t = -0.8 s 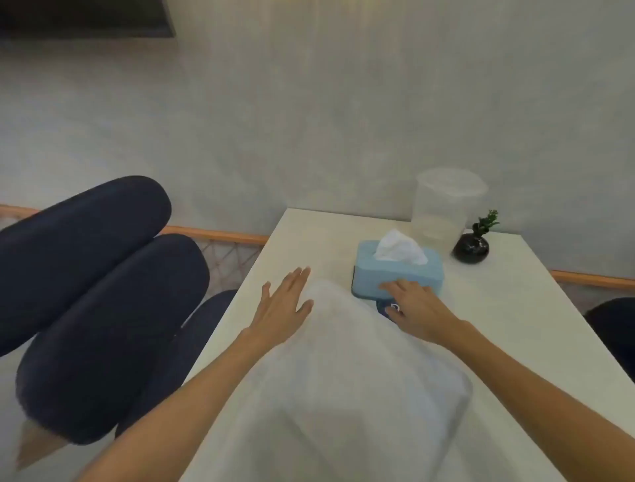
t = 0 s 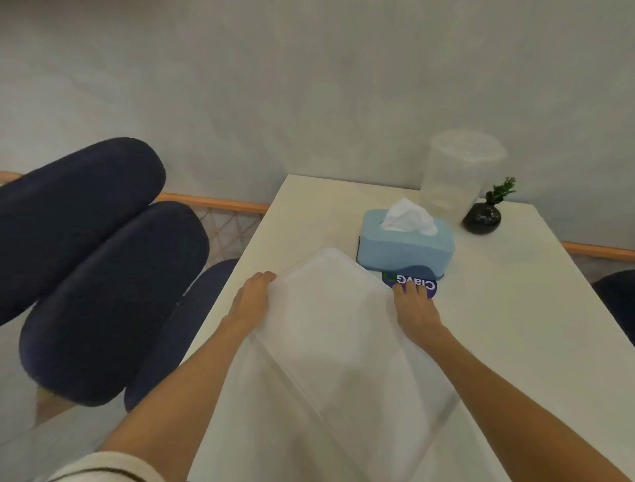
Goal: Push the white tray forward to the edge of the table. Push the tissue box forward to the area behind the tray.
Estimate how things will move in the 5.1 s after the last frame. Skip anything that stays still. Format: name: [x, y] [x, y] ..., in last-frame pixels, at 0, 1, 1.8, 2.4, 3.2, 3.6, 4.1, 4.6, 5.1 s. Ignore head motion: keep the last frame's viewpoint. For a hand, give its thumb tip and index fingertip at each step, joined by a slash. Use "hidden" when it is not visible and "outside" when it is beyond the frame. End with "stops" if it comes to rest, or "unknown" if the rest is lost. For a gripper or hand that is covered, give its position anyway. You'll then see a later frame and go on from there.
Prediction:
white plastic tray: [349, 353] [315, 332] [287, 300] [292, 298] [291, 298] [294, 291] stops
light blue tissue box: [406, 241] [406, 241] [406, 241] [406, 241] [406, 241] [406, 241] [416, 242] [412, 221] [329, 192]
left hand: [261, 294]/[273, 277] [250, 294]/[241, 283] [221, 280]/[231, 284] [233, 282]/[240, 273] [233, 282]/[238, 273] [308, 256]/[309, 242] [383, 226]/[377, 242] [380, 211]/[372, 221] [307, 177]/[302, 186]
right hand: [410, 306]/[401, 289] [380, 314]/[380, 305] [352, 306]/[355, 302] [358, 310]/[364, 306] [355, 308]/[363, 302] [411, 291]/[408, 294] [454, 236]/[449, 244] [444, 218]/[445, 216] [354, 188]/[358, 189]

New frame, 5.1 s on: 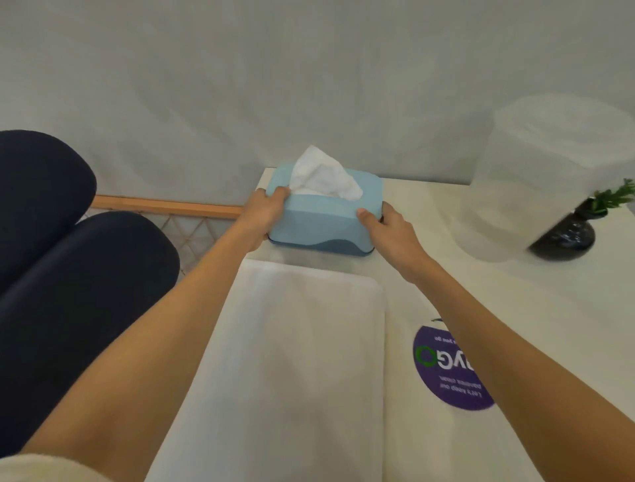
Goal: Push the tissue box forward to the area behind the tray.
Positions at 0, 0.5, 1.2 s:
light blue tissue box: [323, 209] [302, 194] [304, 192]
left hand: [286, 186]/[280, 197] [268, 171]/[263, 184] [274, 171]/[264, 146]
right hand: [363, 205]/[369, 201] [332, 187]/[342, 186] [361, 192]/[381, 176]

